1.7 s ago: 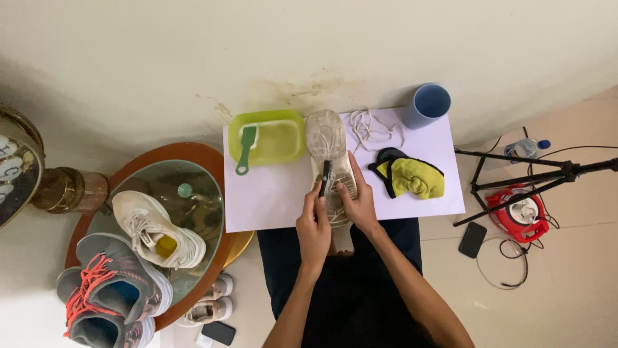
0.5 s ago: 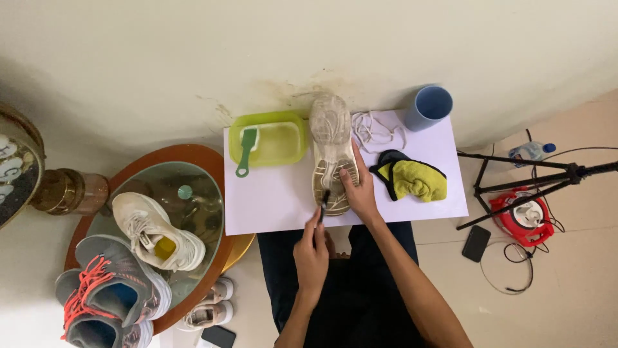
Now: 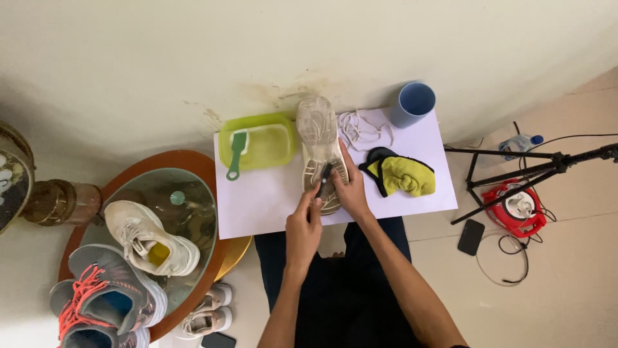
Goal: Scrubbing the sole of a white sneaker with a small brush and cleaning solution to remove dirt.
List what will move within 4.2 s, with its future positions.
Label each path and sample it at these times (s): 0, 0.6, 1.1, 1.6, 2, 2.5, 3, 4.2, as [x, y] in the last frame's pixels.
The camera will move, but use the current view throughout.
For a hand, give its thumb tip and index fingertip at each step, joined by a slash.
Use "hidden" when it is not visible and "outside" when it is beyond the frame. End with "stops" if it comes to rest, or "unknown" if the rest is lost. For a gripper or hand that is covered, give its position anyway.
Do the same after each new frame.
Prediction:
small black brush: [321, 188] [303, 170] [303, 160] [307, 161] [307, 116] [312, 158] [312, 163] [313, 180]
left hand: [318, 199]/[322, 184] [298, 178]/[306, 167] [294, 167]/[305, 159] [299, 169]/[309, 161] [296, 132]/[306, 112] [301, 176]/[306, 154] [307, 178]/[311, 157] [313, 197]/[311, 175]

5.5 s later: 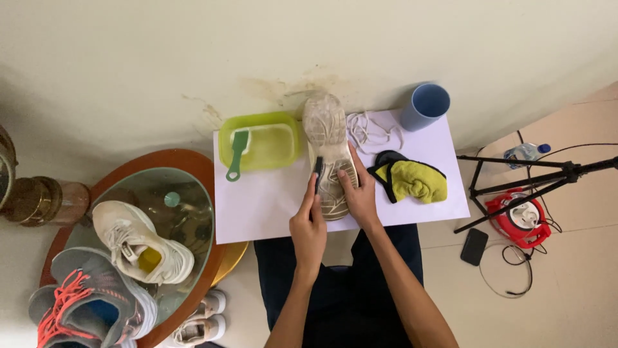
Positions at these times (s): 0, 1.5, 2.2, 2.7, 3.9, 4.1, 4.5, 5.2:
small black brush: [317, 181] [315, 222] [314, 224] [315, 200] [268, 156] [298, 179] [317, 220] [314, 219]
left hand: [317, 199]/[314, 175] [315, 241]/[312, 218] [314, 244]/[310, 221] [316, 218]/[313, 194] [261, 175]/[264, 164] [292, 198]/[293, 187] [317, 243]/[323, 227] [315, 238]/[324, 226]

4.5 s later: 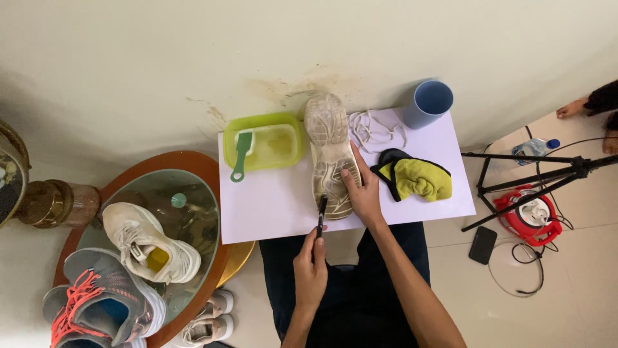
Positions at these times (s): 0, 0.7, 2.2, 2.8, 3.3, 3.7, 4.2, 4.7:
small black brush: [321, 218] [318, 217] [291, 199] [325, 226] [323, 225] [315, 193] [324, 205] [321, 223]
left hand: [321, 241]/[327, 226] [319, 236]/[328, 225] [289, 213]/[302, 219] [331, 231]/[337, 236] [321, 238]/[329, 239] [309, 207]/[317, 207] [317, 214]/[325, 219] [314, 229]/[318, 234]

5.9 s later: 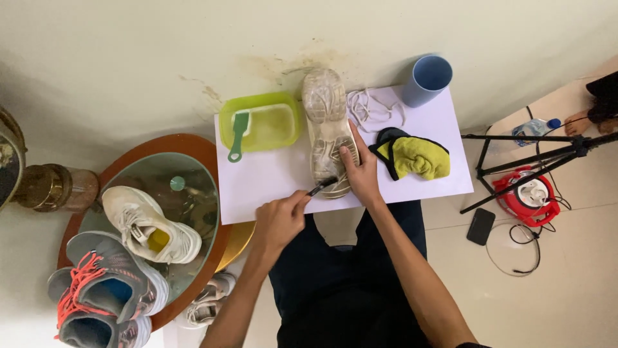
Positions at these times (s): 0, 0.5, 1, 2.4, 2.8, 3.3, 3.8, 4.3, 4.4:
small black brush: [314, 191] [313, 197] [303, 160] [312, 154] [319, 165] [317, 173] [321, 177] [314, 165] [316, 175]
left hand: [302, 199]/[307, 203] [301, 207]/[305, 212] [295, 171]/[297, 175] [297, 163]/[303, 168] [308, 179]/[312, 182] [306, 180]/[309, 184] [313, 180]/[309, 189] [309, 168]/[303, 175] [310, 174]/[304, 181]

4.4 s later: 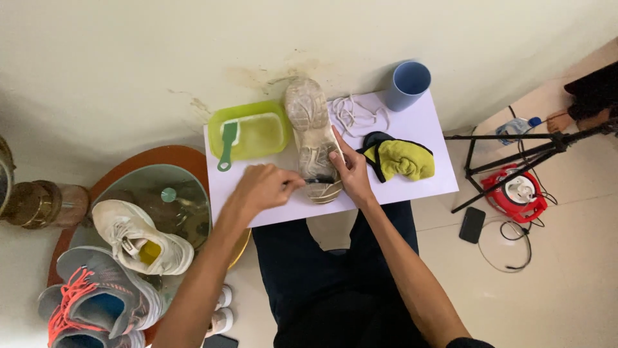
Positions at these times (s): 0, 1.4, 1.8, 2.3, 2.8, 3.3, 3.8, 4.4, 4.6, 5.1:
small black brush: [306, 181] [313, 179] [313, 181] [296, 169] [309, 178] [309, 170] [304, 167] [321, 180] [310, 164] [312, 171]
left hand: [300, 180]/[295, 187] [308, 182]/[299, 189] [307, 183]/[302, 190] [289, 168]/[278, 179] [303, 180]/[295, 189] [301, 172]/[297, 178] [296, 170]/[293, 175] [316, 179]/[312, 182] [301, 165]/[293, 172] [306, 175]/[299, 179]

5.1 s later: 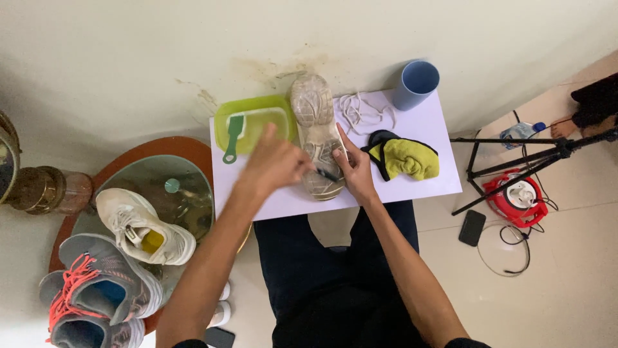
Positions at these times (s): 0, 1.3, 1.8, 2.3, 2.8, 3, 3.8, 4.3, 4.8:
small black brush: [315, 168] [322, 180] [300, 162] [322, 175] [318, 169] [314, 174] [318, 177] [296, 163] [295, 165]
left hand: [309, 172]/[302, 176] [319, 181]/[311, 180] [296, 161]/[288, 159] [320, 176]/[311, 176] [317, 173]/[305, 172] [310, 175]/[300, 174] [314, 181]/[306, 181] [292, 168]/[284, 172] [292, 167]/[281, 174]

